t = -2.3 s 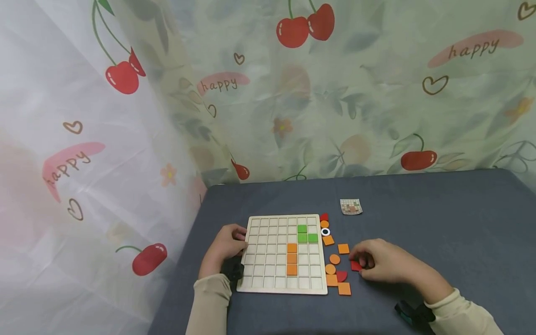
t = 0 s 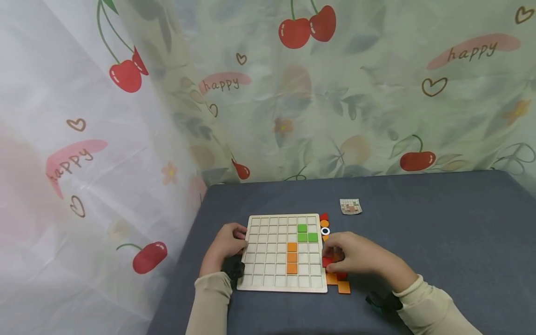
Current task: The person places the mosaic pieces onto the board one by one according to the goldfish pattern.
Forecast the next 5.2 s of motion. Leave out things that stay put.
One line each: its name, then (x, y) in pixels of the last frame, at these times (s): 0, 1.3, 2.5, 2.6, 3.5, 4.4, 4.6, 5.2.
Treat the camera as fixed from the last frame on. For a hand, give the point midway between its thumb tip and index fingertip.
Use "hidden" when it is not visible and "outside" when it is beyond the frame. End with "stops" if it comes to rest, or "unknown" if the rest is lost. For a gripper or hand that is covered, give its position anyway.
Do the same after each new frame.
red quarter-circle tile: (327, 262) (303, 269) stops
orange square tile: (343, 247) (343, 247) (343, 247) (343, 247) (341, 246) (291, 248) (287, 247) (281, 250)
right hand: (322, 260) (301, 267) (334, 240) (336, 242) (335, 244) (288, 245) (282, 246) (278, 248)

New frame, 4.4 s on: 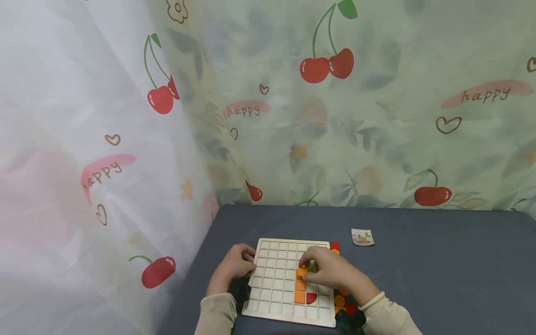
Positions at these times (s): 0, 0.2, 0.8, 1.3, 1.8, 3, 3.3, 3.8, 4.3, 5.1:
orange square tile: (301, 273) (297, 271) (290, 273) stops
orange square tile: (339, 267) (339, 267) (339, 267) (339, 267) (339, 267) (339, 267) (338, 272) (338, 272) (339, 269) (290, 280)
right hand: (298, 269) (293, 269) (288, 272) (288, 268) (319, 256) (335, 268) (334, 268) (333, 270) (333, 266) (288, 277)

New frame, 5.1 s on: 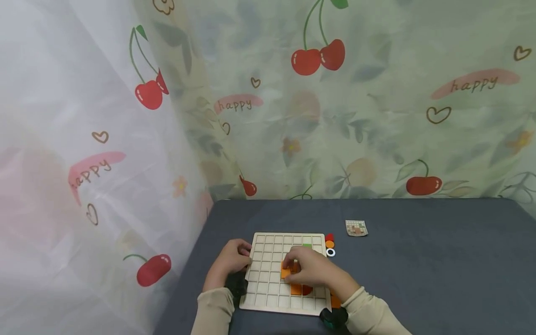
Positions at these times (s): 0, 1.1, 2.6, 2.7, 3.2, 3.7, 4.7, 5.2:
orange square tile: (350, 312) (350, 312) (350, 312) (350, 312) (350, 312) (351, 312) (349, 303) (318, 292)
right hand: (283, 271) (280, 268) (338, 279) (341, 286) (348, 301) (348, 306) (345, 300) (316, 289)

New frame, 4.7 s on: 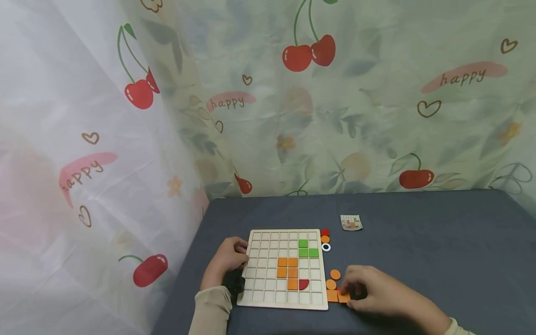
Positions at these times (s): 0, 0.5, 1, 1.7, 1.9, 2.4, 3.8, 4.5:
orange square tile: (344, 297) (313, 287) (285, 282) stops
right hand: (339, 294) (311, 284) (285, 281) (282, 282) (282, 283) (281, 282) (319, 231) (322, 231)

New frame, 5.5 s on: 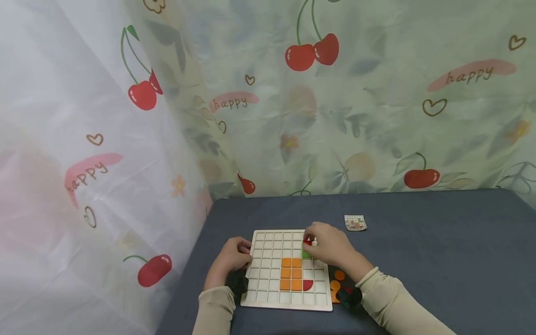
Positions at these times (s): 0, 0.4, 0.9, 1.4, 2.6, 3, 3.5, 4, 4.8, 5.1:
red quarter-circle tile: (308, 242) (276, 276) (274, 283) stops
right hand: (302, 242) (273, 275) (272, 282) (272, 282) (271, 280) (284, 266) (325, 262) (338, 272) (337, 262) (333, 254)

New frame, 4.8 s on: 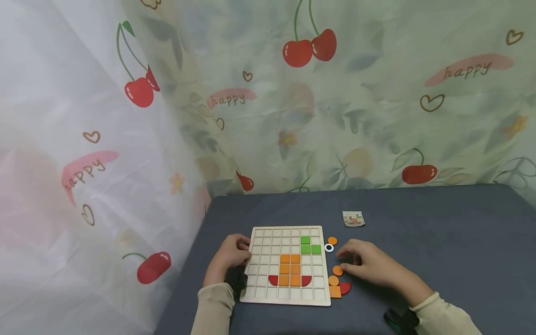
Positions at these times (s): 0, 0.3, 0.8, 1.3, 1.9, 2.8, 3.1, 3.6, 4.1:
black and white eye tile: (329, 248) (329, 248) (330, 248) (333, 253) (308, 252) (273, 269) stops
right hand: (335, 258) (331, 250) (326, 247) (328, 251) (305, 252) (271, 268) stops

